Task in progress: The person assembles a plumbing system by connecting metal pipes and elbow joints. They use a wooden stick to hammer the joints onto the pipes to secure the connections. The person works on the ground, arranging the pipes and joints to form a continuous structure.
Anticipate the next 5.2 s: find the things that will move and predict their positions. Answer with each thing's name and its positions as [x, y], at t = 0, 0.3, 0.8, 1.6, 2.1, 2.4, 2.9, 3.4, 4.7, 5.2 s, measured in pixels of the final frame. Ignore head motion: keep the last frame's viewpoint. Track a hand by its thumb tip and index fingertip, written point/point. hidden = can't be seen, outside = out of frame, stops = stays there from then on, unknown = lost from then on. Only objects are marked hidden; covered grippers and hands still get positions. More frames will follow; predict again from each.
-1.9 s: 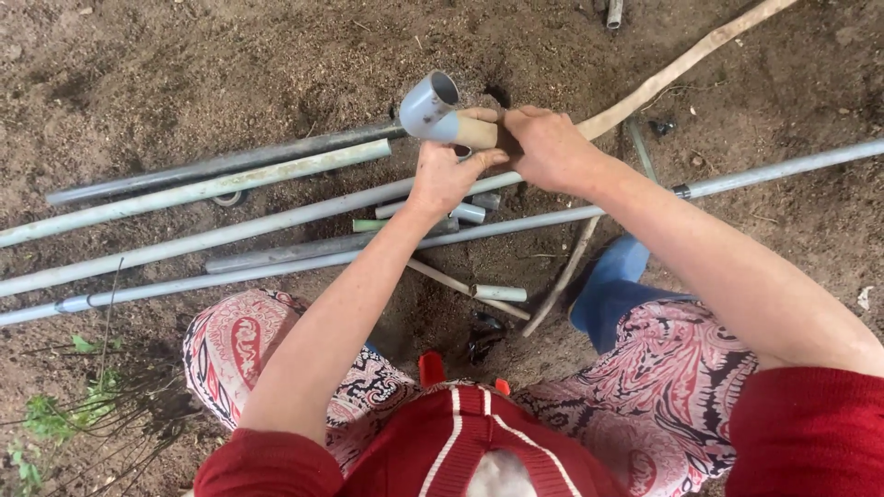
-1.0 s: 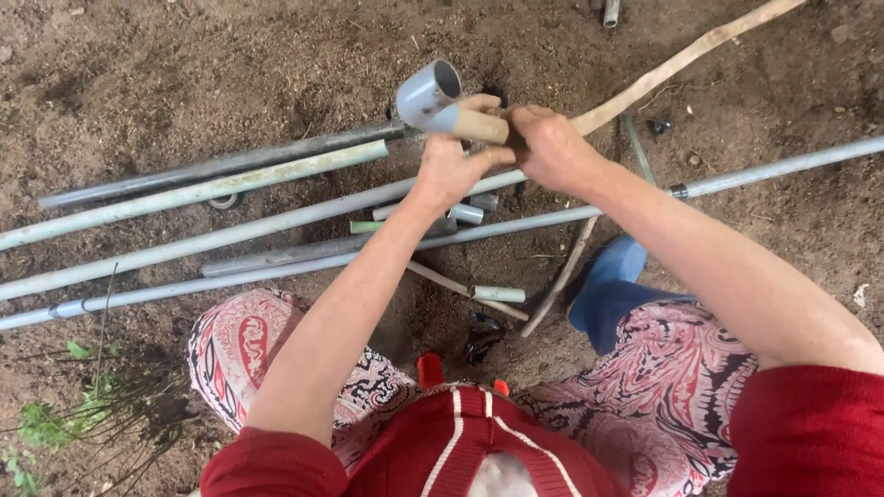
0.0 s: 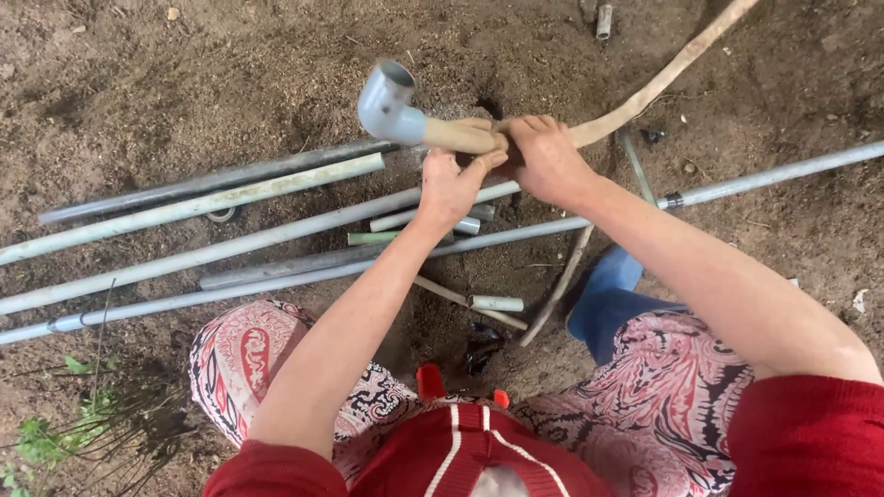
tan flexible hose: [642, 99] [639, 100] [643, 101] [653, 101] [659, 89] [662, 94] [669, 96] [671, 99] [670, 101] [686, 125]
blue-gray PVC elbow joint: [387, 108] [397, 117] [400, 113] [441, 135] [448, 132] [456, 132] [457, 140] [457, 139] [468, 150] [459, 168]
left hand: [513, 154]/[498, 134] [512, 162]/[500, 141] [514, 161]/[492, 125] [500, 162]/[488, 148] [487, 148]/[448, 104] [498, 150]/[450, 96] [494, 153]/[467, 114] [494, 152]/[469, 114] [465, 134]/[456, 136] [377, 166]/[374, 165]
right hand: [500, 167]/[503, 134] [502, 179]/[514, 153] [507, 171]/[517, 147] [495, 161]/[503, 155] [496, 163]/[497, 148] [502, 160]/[506, 154] [507, 182]/[512, 165] [507, 184]/[514, 169] [510, 177]/[516, 174] [532, 188]/[532, 174]

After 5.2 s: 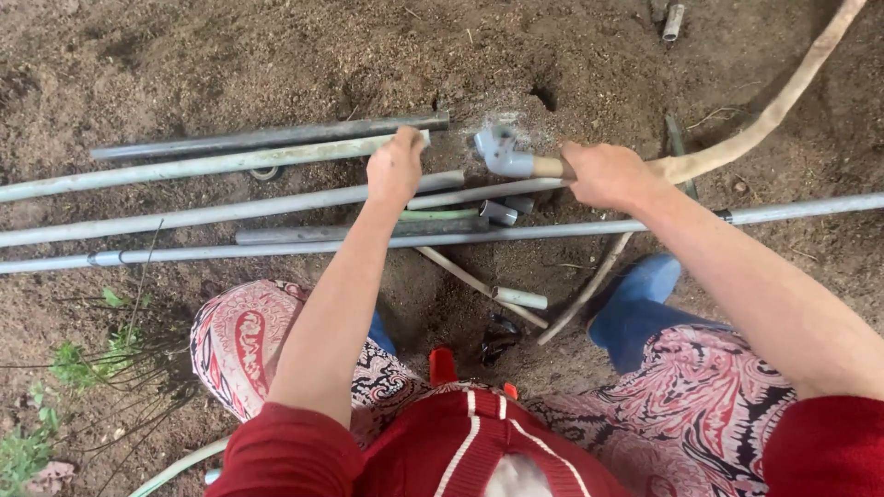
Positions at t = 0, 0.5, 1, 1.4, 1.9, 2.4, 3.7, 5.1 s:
tan flexible hose: [753, 134] [747, 127] [740, 132] [763, 121] [762, 109] [762, 115] [754, 117] [738, 102]
blue-gray PVC elbow joint: [503, 155] [508, 168] [509, 171] [515, 162] [545, 121] [492, 206] [500, 216] [502, 207]
short light gray pipe: [483, 192] [483, 192] [482, 187] [525, 91] [291, 86] [345, 87] [432, 99] [356, 206]
left hand: [420, 144]/[416, 143] [436, 187]/[436, 189] [446, 209]/[439, 191] [453, 169]/[443, 141] [427, 119]/[418, 107] [431, 126]/[422, 111] [499, 160]/[457, 156] [421, 194]/[405, 208]
right hand: [576, 183]/[576, 169] [580, 199]/[577, 180] [576, 200]/[573, 178] [575, 197]/[573, 173] [581, 161]/[578, 132] [567, 199]/[546, 195] [570, 202]/[557, 207] [577, 204]/[562, 198]

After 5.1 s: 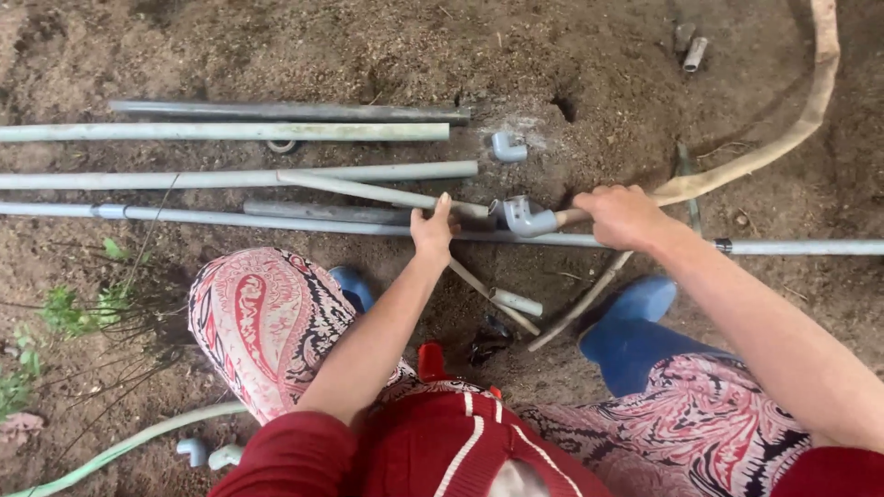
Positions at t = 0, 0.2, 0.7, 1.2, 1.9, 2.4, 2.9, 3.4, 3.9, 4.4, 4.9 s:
tan flexible hose: [773, 149] [781, 148] [734, 158] [813, 136] [823, 203] [832, 203] [843, 204] [849, 191] [704, 177] [679, 164] [732, 157]
blue-gray PVC elbow joint: [525, 218] [518, 222] [482, 171] [571, 100] [541, 120] [571, 73] [582, 112] [547, 122] [450, 109] [449, 89] [565, 120]
short light gray pipe: [384, 195] [391, 194] [454, 182] stops
left hand: [446, 194]/[425, 205] [461, 201]/[441, 207] [494, 200]/[480, 184] [599, 124]/[570, 93] [535, 146]/[532, 93] [332, 118]/[329, 93] [518, 161]/[531, 89] [544, 148]/[562, 106] [478, 112]/[491, 86] [467, 104]/[468, 85] [581, 124]/[582, 104]
right hand: [601, 225]/[585, 217] [597, 231]/[582, 221] [540, 190]/[539, 183] [653, 121]/[654, 113] [594, 170]/[595, 164] [625, 144]/[629, 131] [639, 178]/[649, 156] [583, 189]/[602, 166] [678, 189]/[681, 174] [661, 173]/[665, 162] [706, 160]/[751, 142]

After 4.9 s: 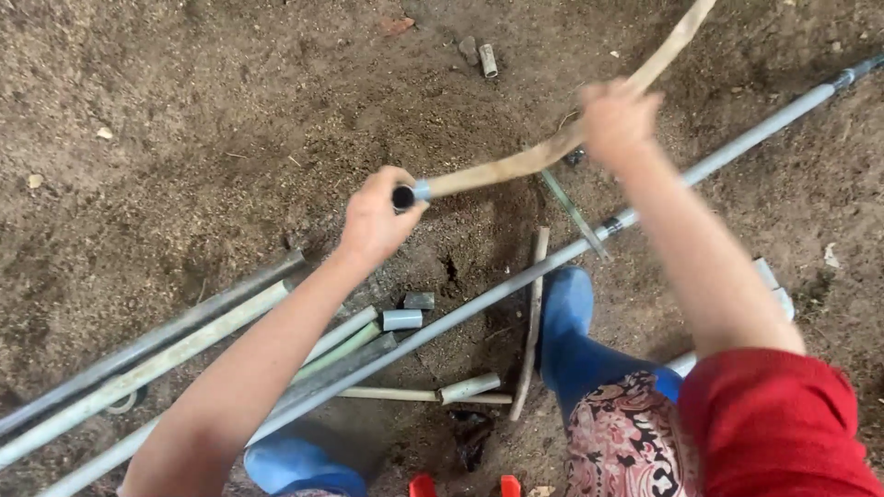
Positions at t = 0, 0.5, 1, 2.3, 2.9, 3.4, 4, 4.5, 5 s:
tan flexible hose: [594, 124] [564, 117] [578, 144] [537, 162] [546, 155] [538, 159] [542, 160] [545, 166] [538, 168]
blue-gray PVC elbow joint: [407, 196] [420, 194] [426, 214] [434, 239] [424, 245] [420, 246] [417, 252] [405, 263] [406, 263]
long stained pale green pipe: [138, 376] [138, 376] [138, 376] [103, 403] [148, 385] [167, 366] [169, 368] [187, 369] [154, 378]
left hand: [417, 202]/[406, 184] [431, 215]/[420, 183] [415, 241]/[405, 196] [275, 336]/[264, 308] [281, 319]/[278, 308] [312, 299]/[308, 290] [307, 301]/[305, 293] [300, 321]/[291, 296] [301, 324]/[282, 283]
right hand: [571, 142]/[602, 99] [443, 202]/[423, 154] [442, 227]/[442, 206] [456, 239]/[437, 212] [467, 233]/[446, 203] [448, 242]/[421, 213] [430, 246]/[406, 229] [425, 260]/[402, 238] [434, 254]/[418, 238]

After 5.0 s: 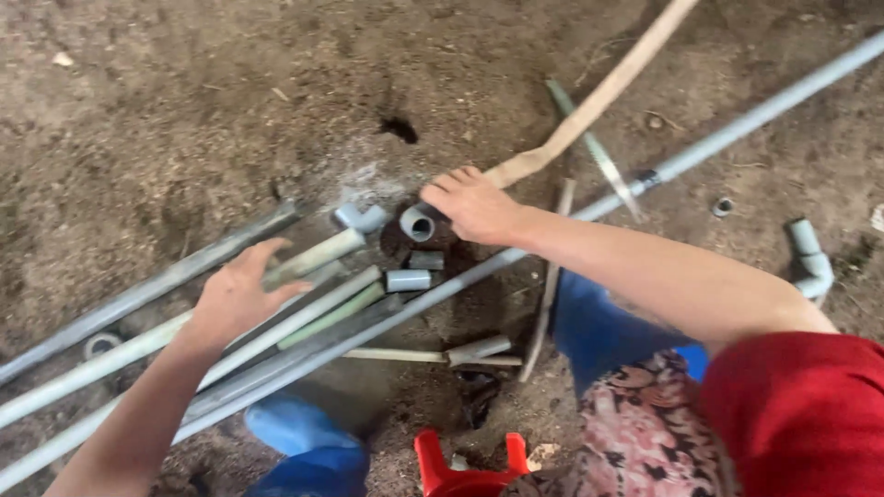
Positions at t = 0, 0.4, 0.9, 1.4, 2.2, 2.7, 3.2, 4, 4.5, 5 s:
tan flexible hose: [580, 120] [611, 120] [611, 116] [607, 117] [600, 120] [575, 143] [573, 141] [561, 120] [590, 140] [592, 139]
blue-gray PVC elbow joint: [418, 222] [428, 217] [431, 213] [412, 207] [411, 246] [415, 263] stops
dark gray pipe: [138, 294] [138, 294] [138, 294] [138, 294] [138, 294] [138, 294] [92, 313] [130, 302] [162, 300] [176, 317]
left hand: [304, 290]/[282, 244] [326, 257]/[312, 214] [441, 234]/[438, 188] [429, 215]/[414, 184] [412, 269]/[402, 230] [273, 217]/[269, 207] [266, 241]/[249, 218] [279, 239]/[271, 207] [358, 243]/[356, 216] [371, 251]/[374, 224]
right hand: [450, 216]/[433, 197] [464, 228]/[455, 209] [458, 225]/[452, 206] [453, 207]/[449, 194] [473, 212]/[469, 198] [472, 226]/[466, 210] [475, 229]/[468, 211] [457, 205]/[455, 186] [457, 217]/[471, 209] [461, 219]/[469, 212]

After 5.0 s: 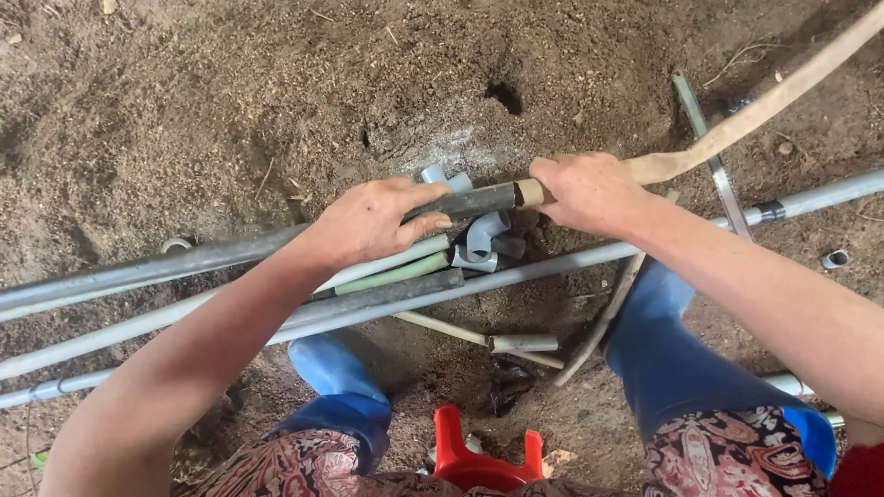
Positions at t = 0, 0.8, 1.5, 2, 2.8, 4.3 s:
tan flexible hose: [725, 134] [722, 139] [728, 141] [739, 143] [685, 108] [756, 174]
dark gray pipe: [242, 250] [252, 261] [253, 241] [256, 225] [246, 233] [268, 225]
left hand: [444, 218]/[450, 188] [441, 224]/[446, 199] [448, 223]/[452, 189] [448, 233]/[457, 189] [433, 220]/[440, 183] [409, 231]/[421, 182]
right hand: [539, 198]/[550, 191] [537, 199]/[548, 191] [539, 202]/[552, 204] [535, 216]/[551, 217] [526, 216]/[519, 179] [499, 222]/[506, 192]

